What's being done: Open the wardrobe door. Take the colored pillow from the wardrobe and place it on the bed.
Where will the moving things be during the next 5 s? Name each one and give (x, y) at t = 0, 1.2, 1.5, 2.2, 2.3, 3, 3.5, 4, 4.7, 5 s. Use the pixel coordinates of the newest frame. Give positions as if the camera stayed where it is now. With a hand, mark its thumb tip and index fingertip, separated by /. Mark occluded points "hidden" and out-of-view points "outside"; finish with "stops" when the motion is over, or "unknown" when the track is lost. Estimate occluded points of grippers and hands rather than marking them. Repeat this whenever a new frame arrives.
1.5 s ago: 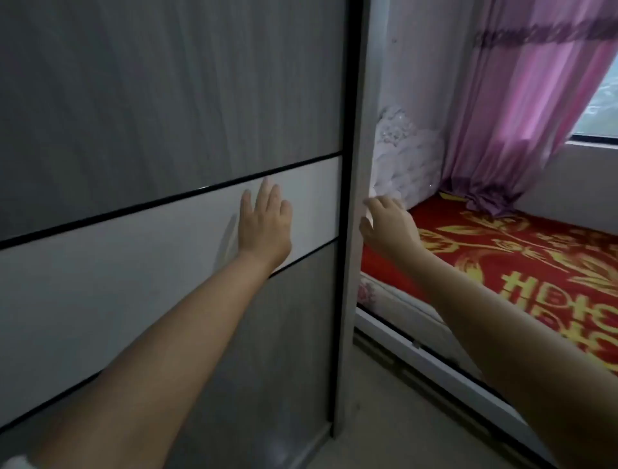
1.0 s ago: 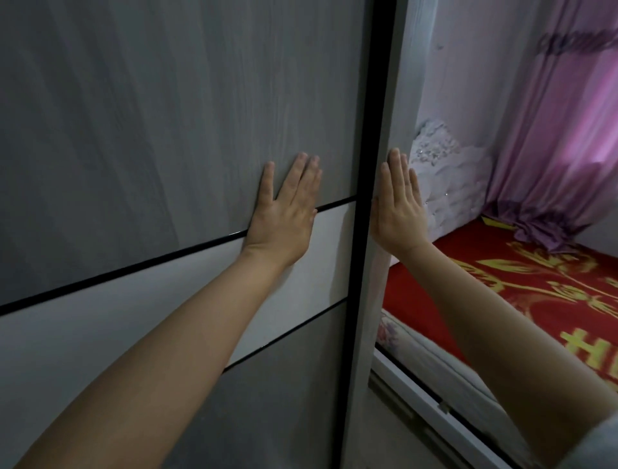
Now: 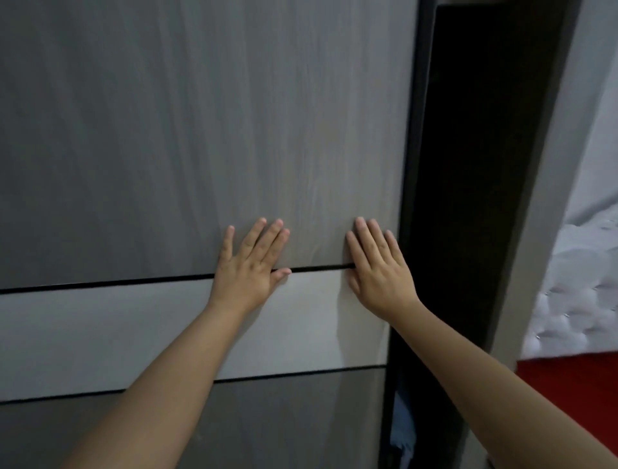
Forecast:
gray sliding wardrobe door with white band: (183, 329) outside outside (29, 447) stops
multicolored patterned pillow: hidden (292, 431) (292, 431) (292, 431) (292, 431) (292, 431) (336, 389) (327, 386) (261, 457) outside
left hand: (288, 264)/(282, 224) outside outside outside outside (247, 436)/(249, 434) (351, 392)/(335, 383) (326, 399)/(321, 398) (240, 444)/(234, 441) outside
right hand: (353, 269)/(357, 240) outside outside outside outside outside (380, 425)/(387, 412) (383, 411)/(390, 415) (306, 434)/(306, 425) outside

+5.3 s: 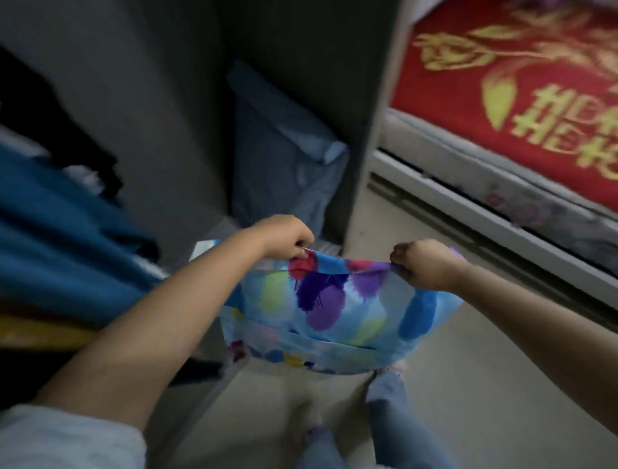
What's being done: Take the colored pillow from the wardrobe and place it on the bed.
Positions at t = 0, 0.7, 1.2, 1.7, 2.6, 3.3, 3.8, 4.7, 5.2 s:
multicolored patterned pillow: (333, 309) outside outside outside (451, 71) (444, 81) (440, 100) (446, 46) (463, 12)
left hand: (302, 250)/(289, 250) (562, 27)/(563, 26) outside outside (442, 55)/(433, 46) (432, 40)/(428, 51) (425, 65)/(407, 60) outside (430, 0)/(426, 4)
right hand: (387, 260)/(394, 259) outside outside outside (479, 61)/(492, 64) (492, 44)/(488, 55) (485, 60)/(484, 70) outside (464, 8)/(459, 15)

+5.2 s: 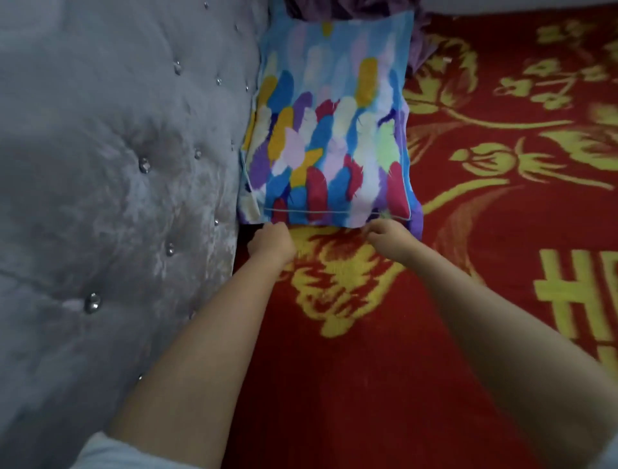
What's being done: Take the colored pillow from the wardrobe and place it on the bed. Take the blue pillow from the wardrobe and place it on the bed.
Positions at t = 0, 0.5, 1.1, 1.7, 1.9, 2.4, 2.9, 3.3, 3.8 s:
left hand: (283, 242)/(277, 236) (334, 280)/(328, 265) unknown
right hand: (370, 236)/(364, 242) (414, 255)/(395, 234) unknown

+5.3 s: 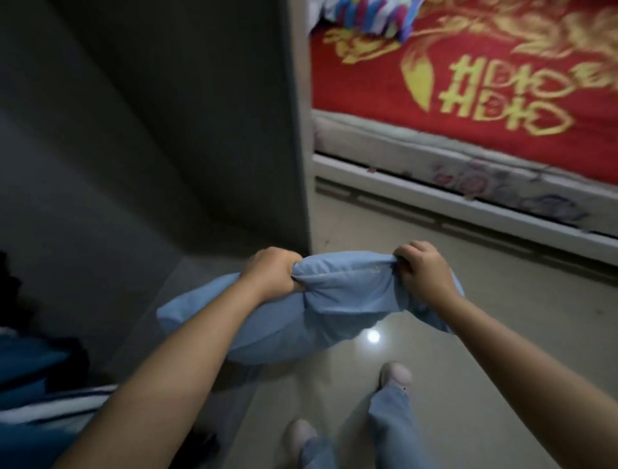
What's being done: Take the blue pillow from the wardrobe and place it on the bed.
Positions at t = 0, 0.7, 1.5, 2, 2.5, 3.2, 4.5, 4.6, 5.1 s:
plain blue pillow: (309, 305) outside outside outside outside (335, 45) (336, 52) stops
left hand: (310, 284)/(297, 279) outside outside outside outside (304, 62)/(282, 57) (290, 57)/(289, 59) (295, 51)/(292, 54) (298, 17)/(291, 26)
right hand: (402, 265)/(399, 258) outside outside outside (349, 5)/(351, 5) (337, 74)/(353, 82) (342, 65)/(345, 71) (338, 45)/(342, 49) (318, 6)/(326, 16)

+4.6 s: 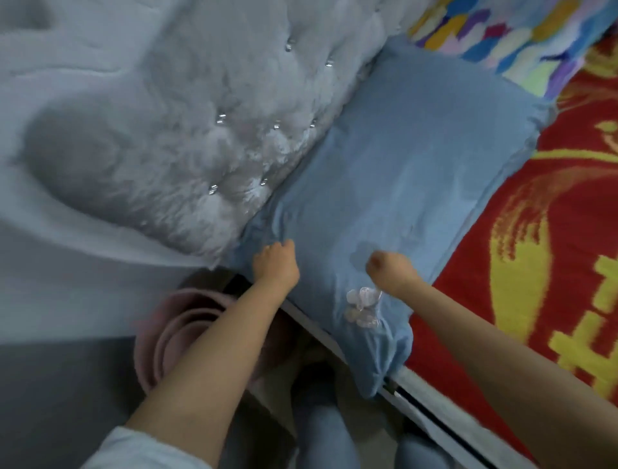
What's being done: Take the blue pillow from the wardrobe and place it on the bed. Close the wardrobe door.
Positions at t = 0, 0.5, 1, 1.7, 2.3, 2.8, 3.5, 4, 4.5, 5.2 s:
left hand: (282, 262)/(282, 253) outside unknown
right hand: (372, 266)/(376, 279) outside unknown

